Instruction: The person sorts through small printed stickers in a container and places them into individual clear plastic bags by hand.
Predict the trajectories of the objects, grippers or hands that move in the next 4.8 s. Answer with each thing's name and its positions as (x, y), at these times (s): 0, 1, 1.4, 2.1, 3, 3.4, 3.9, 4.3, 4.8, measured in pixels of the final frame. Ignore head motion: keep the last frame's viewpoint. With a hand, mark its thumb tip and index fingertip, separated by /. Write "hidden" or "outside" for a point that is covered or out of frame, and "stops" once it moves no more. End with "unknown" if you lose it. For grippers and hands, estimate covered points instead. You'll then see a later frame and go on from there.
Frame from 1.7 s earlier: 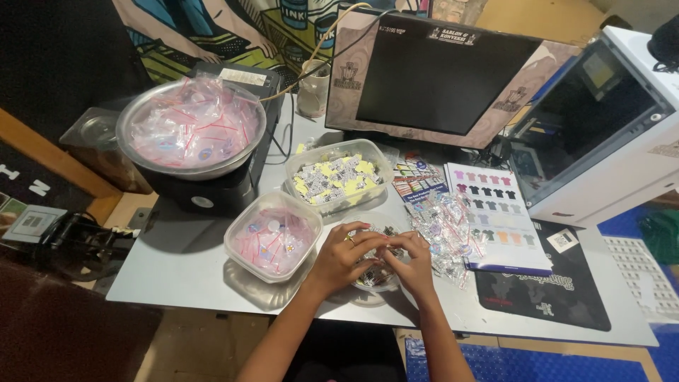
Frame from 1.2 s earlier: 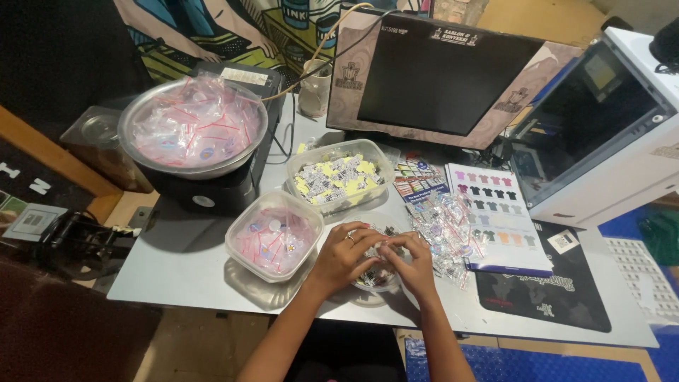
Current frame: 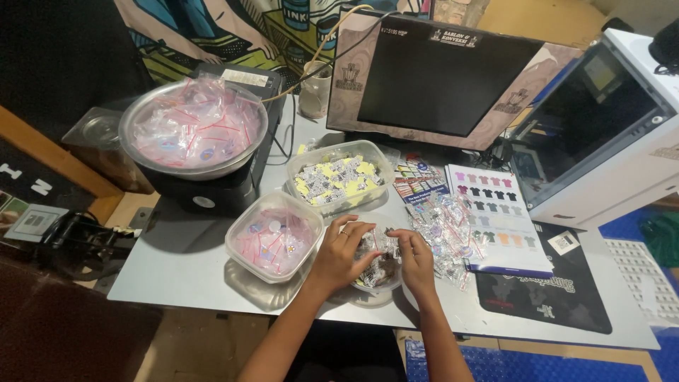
left hand: (378, 251)/(375, 227) (379, 254)/(378, 230) (376, 248)/(375, 224) (380, 256)/(385, 237) (384, 261)/(386, 240) (373, 241)/(365, 210) (371, 241)/(370, 217) (366, 237)/(366, 216) (368, 238)/(359, 212)
right hand: (403, 234)/(390, 233) (397, 240)/(404, 236) (388, 244)/(390, 240) stops

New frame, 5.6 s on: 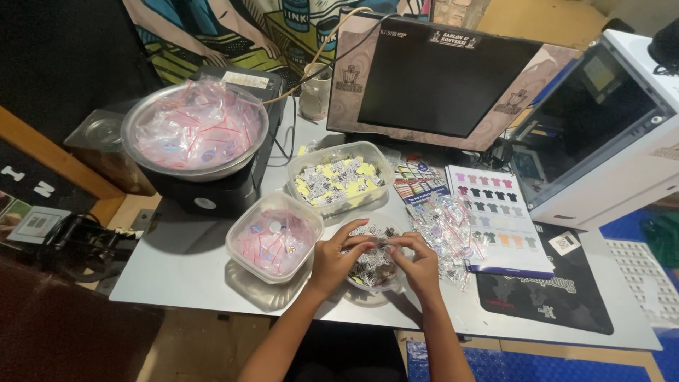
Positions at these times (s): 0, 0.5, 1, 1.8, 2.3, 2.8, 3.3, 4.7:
left hand: (372, 246)/(368, 219) (376, 248)/(378, 227) (379, 252)/(384, 232) (381, 253)/(381, 243) (380, 250)/(379, 247) (376, 247)/(377, 242) (372, 245)/(377, 238) (379, 254)/(373, 225)

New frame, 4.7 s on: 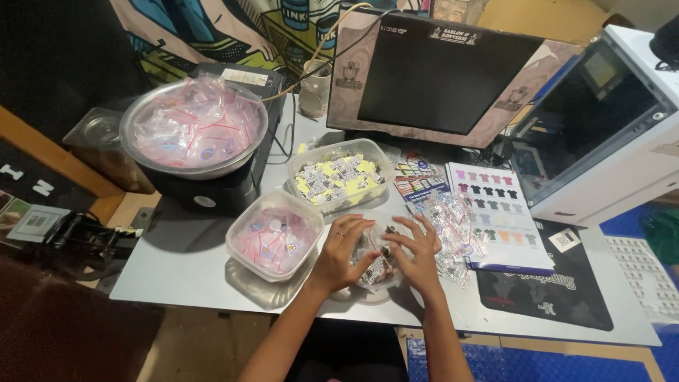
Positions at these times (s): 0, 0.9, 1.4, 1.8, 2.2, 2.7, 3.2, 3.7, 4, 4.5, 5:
left hand: (380, 252)/(374, 223) (380, 248)/(376, 222) (382, 255)/(384, 234) (385, 258)/(387, 238) (383, 258)/(387, 239) (369, 237)/(362, 208) (372, 240)/(364, 209) (369, 239)/(365, 216) (372, 243)/(365, 212) (370, 242)/(365, 214) (373, 245)/(373, 220)
right hand: (392, 242)/(383, 239) (401, 233)/(398, 228) (385, 245)/(390, 243) (383, 250)/(393, 247) (385, 249)/(397, 239) (388, 246)/(391, 240) (385, 249)/(392, 247) (386, 253)/(386, 246) (390, 247)/(393, 247) stops

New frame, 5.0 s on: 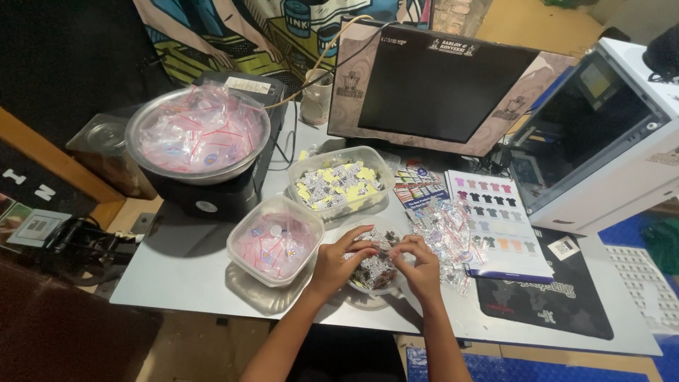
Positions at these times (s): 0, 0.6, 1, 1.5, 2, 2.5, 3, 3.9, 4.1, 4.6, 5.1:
small clear zip bag: (383, 256) (380, 254) (382, 263) (374, 249) (369, 246) (373, 248) (378, 252) (381, 261) (379, 260) (380, 253) (379, 253)
left hand: (373, 250)/(373, 226) (374, 245)/(376, 232) (388, 272)/(392, 251) (380, 258)/(371, 232) (373, 251)/(363, 228) (378, 256)/(372, 232) (378, 260)/(378, 239) (377, 265)/(387, 251) (377, 264)/(383, 246) (385, 259)/(378, 227) (370, 245)/(368, 221)
right hand: (388, 255)/(391, 252) (387, 254)/(390, 249) (386, 262)/(387, 255) (391, 245)/(386, 243) (381, 259)/(383, 257) (397, 240)/(394, 233) (391, 247)/(395, 248) (382, 259)/(390, 249) (381, 259)/(386, 249) (385, 252)/(387, 246) (386, 250)/(389, 247)

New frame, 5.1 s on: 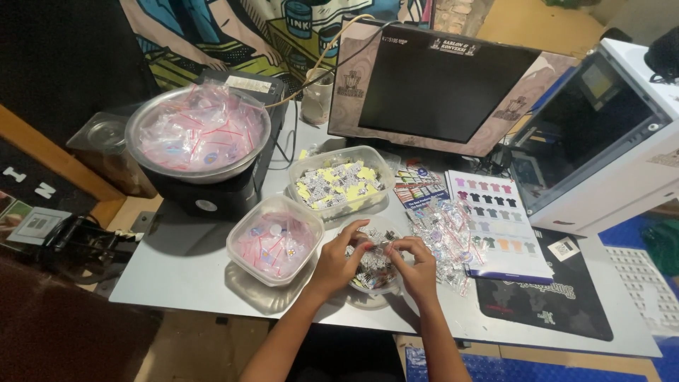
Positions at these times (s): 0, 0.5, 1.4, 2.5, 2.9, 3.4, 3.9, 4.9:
small clear zip bag: (379, 253) (380, 259) (379, 251) (378, 252) (378, 250) (383, 249) (381, 254) (435, 244)
left hand: (370, 244)/(368, 221) (376, 255)/(374, 225) (367, 245)/(367, 225) (369, 247)/(370, 239) (370, 244)/(369, 235) (362, 239)/(361, 230) (375, 246)/(373, 242) (372, 246)/(366, 226)
right hand: (386, 249)/(389, 246) (383, 254)/(388, 250) (390, 248)/(394, 248) (387, 251)/(388, 245) (388, 251)/(388, 247) (387, 250)/(394, 235) (383, 254)/(385, 249) (434, 237)/(436, 231)

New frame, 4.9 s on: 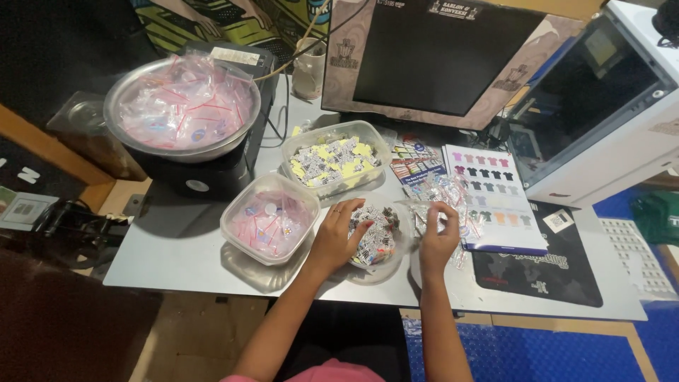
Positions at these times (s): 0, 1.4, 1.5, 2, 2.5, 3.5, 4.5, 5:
round clear bowl of stickers: (373, 236) (373, 236) (373, 236) (359, 254) (354, 259) stops
small clear zip bag: hidden hidden hidden (334, 235) (350, 243) (349, 250) stops
left hand: (369, 221)/(362, 202) (361, 229)/(360, 217) (328, 220)/(316, 206) (340, 252)/(342, 249) (342, 244)/(347, 241) (357, 265)/(347, 235) (357, 267)/(351, 240) (358, 269)/(352, 241)
right hand: (432, 211)/(434, 205) (421, 206)/(426, 196) (419, 207)/(416, 196) (385, 258)/(390, 223) (367, 252)/(362, 222) (352, 252)/(355, 251) (353, 253)/(352, 255) (359, 252)/(357, 252)

